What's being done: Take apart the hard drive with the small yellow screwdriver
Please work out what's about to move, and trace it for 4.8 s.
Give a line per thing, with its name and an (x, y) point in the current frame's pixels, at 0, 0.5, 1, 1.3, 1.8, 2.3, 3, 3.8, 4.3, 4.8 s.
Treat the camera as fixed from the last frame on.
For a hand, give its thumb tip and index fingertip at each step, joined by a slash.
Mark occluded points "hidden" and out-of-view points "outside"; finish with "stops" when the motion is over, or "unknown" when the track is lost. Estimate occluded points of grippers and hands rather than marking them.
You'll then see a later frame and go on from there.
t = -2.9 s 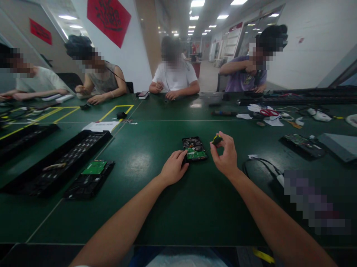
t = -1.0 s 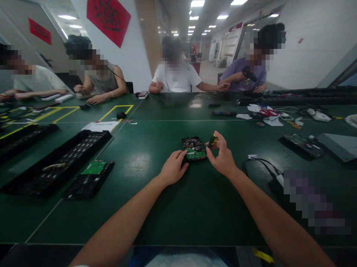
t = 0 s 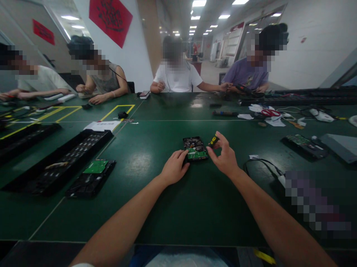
small yellow and black screwdriver: (213, 142) (213, 141) (214, 140) (212, 141) (212, 141) (214, 141) (221, 143) (218, 144) stops
right hand: (209, 149)/(217, 132) (209, 148)/(218, 133) (218, 144)/(218, 133) (216, 136)/(214, 132) (214, 134)/(211, 136) (219, 131)/(212, 137) (229, 135)/(217, 137) (225, 136)/(215, 138) stops

